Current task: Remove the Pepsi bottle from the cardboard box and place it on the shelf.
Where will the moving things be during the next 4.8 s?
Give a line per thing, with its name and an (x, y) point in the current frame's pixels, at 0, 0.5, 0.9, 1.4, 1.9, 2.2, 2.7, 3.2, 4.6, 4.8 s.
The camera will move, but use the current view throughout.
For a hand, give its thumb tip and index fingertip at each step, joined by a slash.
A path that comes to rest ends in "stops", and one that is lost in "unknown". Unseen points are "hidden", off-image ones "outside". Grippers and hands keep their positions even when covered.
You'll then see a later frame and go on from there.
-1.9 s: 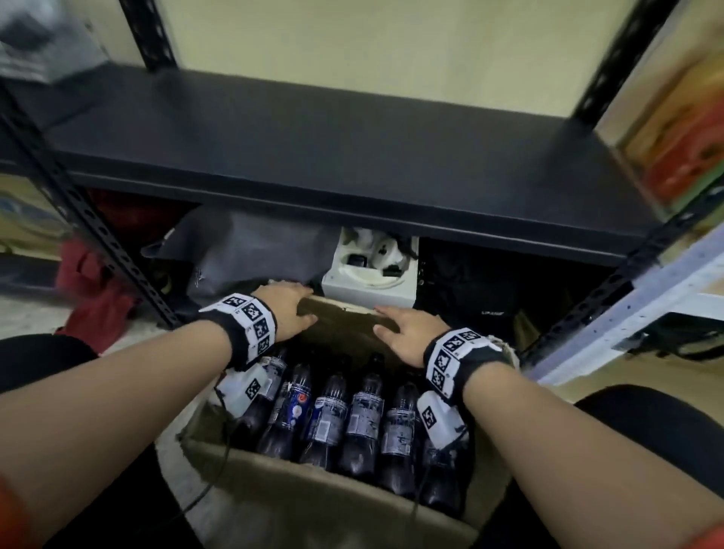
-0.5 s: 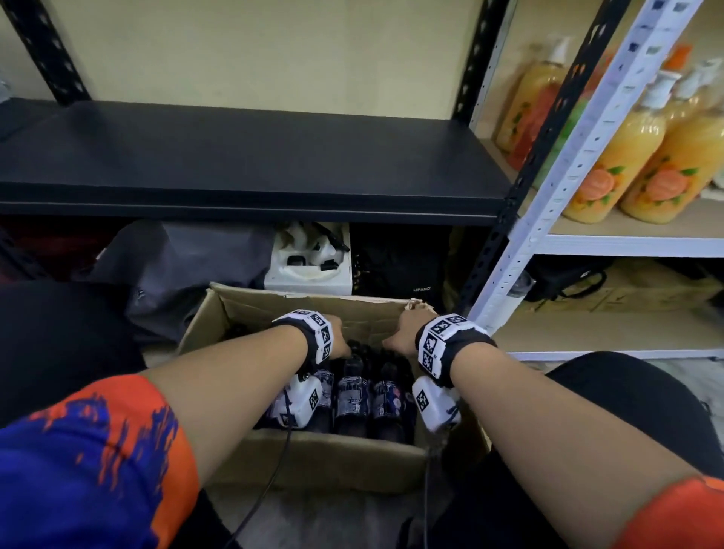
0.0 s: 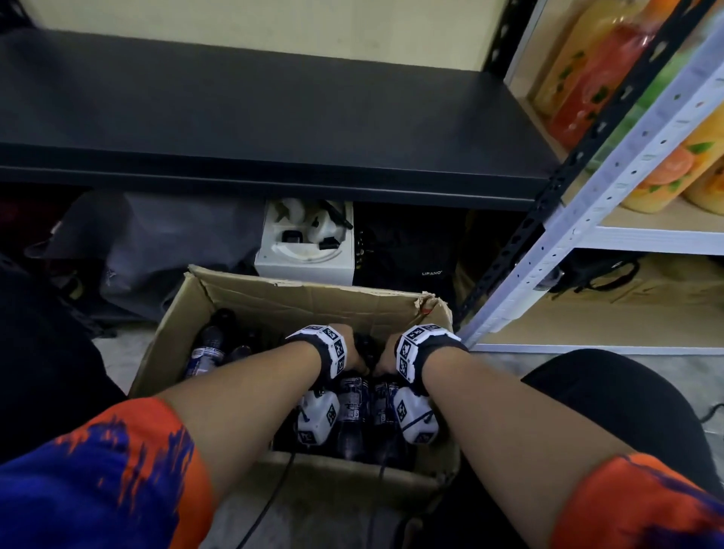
Pepsi bottle: (353, 402) (353, 408) (348, 400) (341, 368) (309, 282) (287, 198) (334, 28) (377, 20) (403, 31) (420, 30)
Pepsi bottle: (387, 408) (385, 411) (383, 403) (405, 366) (448, 285) (478, 211) (481, 27) (468, 35) (462, 45) (476, 40)

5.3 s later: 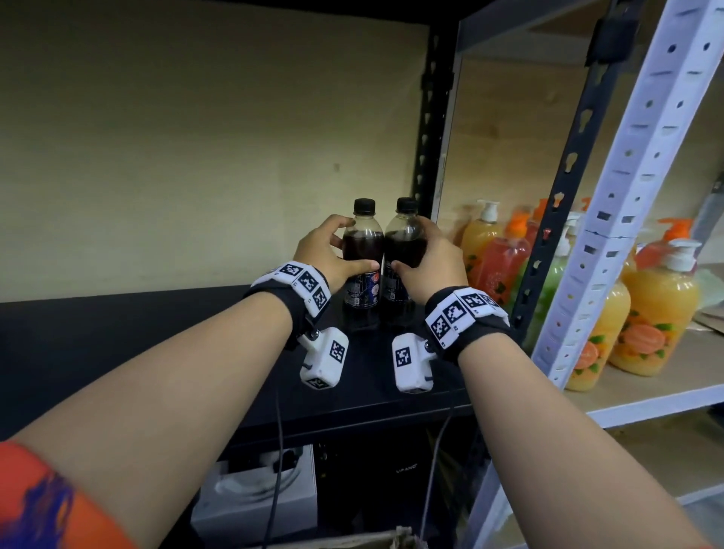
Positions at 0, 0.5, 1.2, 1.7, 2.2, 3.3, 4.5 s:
Pepsi bottle: (362, 264) (369, 239) (372, 226) (372, 229) (369, 254) stops
Pepsi bottle: (402, 260) (400, 236) (400, 227) (400, 228) (397, 253) stops
left hand: (377, 264)/(357, 226) (382, 240)/(363, 209) (386, 226)/(367, 199) (384, 224)/(361, 189) (322, 230)/(307, 201) outside outside
right hand: (397, 261)/(420, 216) (397, 237)/(412, 205) (396, 225)/(415, 194) (393, 220)/(416, 193) (372, 219)/(395, 187) outside outside

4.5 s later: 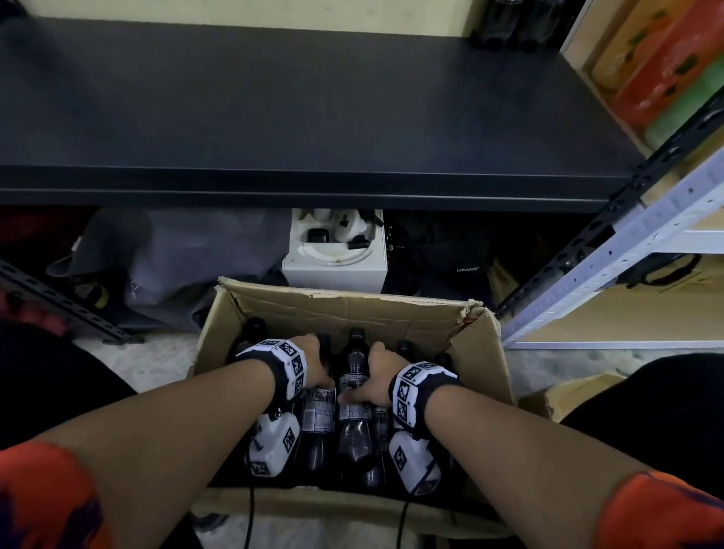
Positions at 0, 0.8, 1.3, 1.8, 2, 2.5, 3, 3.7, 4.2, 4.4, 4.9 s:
Pepsi bottle: (319, 408) (339, 386) (347, 271) (365, 38) outside outside outside outside outside outside outside
Pepsi bottle: (355, 396) (391, 368) (445, 267) (511, 38) outside outside outside outside outside outside outside
left hand: (332, 382)/(321, 362) (365, 371)/(349, 332) (386, 254)/(358, 206) (421, 24)/outside outside outside outside outside outside outside outside
right hand: (339, 401)/(373, 362) (371, 367)/(377, 324) (401, 235)/(422, 222) outside outside outside outside outside outside outside outside

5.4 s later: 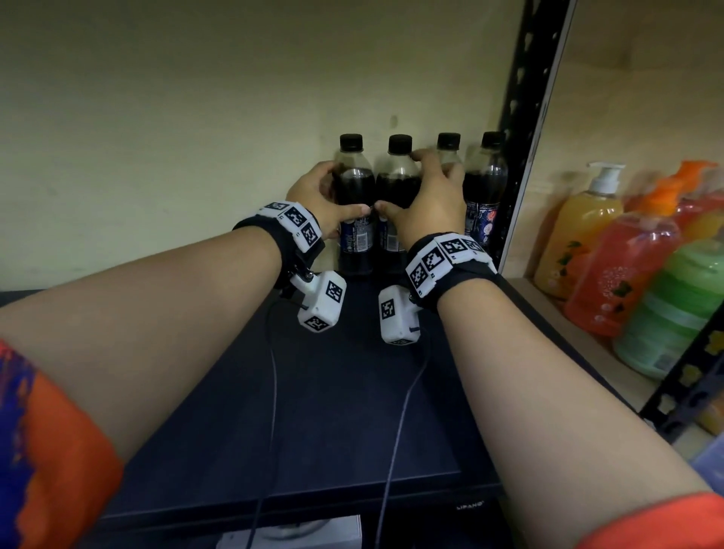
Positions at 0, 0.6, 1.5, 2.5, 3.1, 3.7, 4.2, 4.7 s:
Pepsi bottle: (354, 207) (355, 209) (353, 237) stops
Pepsi bottle: (396, 207) (399, 207) (395, 233) stops
left hand: (366, 207)/(344, 168) (369, 187)/(337, 193) (282, 326)/(230, 261) outside outside outside outside outside
right hand: (381, 200)/(413, 158) (396, 193)/(415, 175) (426, 373)/(460, 280) outside outside outside outside outside

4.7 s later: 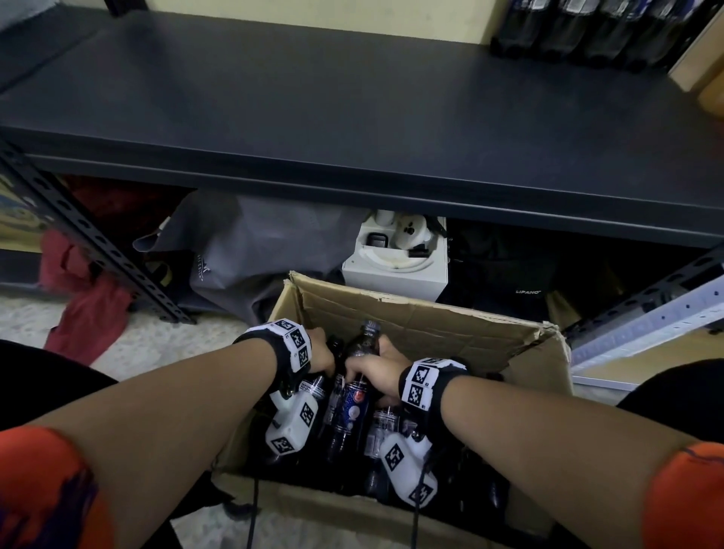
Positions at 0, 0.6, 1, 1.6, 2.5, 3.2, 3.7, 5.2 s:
Pepsi bottle: (312, 391) (322, 390) (382, 375) (492, 263) outside outside outside outside
Pepsi bottle: (354, 396) (395, 385) (470, 378) (643, 274) outside outside outside outside
left hand: (328, 375)/(319, 349) (354, 374)/(345, 356) (417, 345)/(402, 333) (496, 225)/(481, 187) outside outside outside outside
right hand: (341, 377)/(359, 349) (385, 363)/(383, 339) (448, 348)/(448, 321) (555, 207)/(566, 192) outside outside outside outside

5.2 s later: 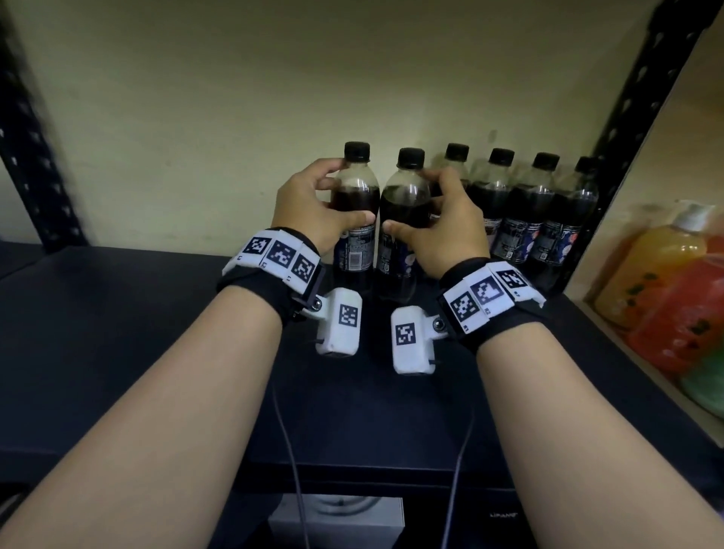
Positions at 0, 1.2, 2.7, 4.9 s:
Pepsi bottle: (354, 221) (358, 207) (367, 229) hidden
Pepsi bottle: (402, 226) (396, 211) (424, 235) hidden
left hand: (376, 217)/(354, 164) (368, 203)/(342, 170) (355, 512)/(327, 418) unknown
right hand: (388, 222)/(419, 178) (391, 202)/(420, 165) (521, 528)/(530, 410) outside

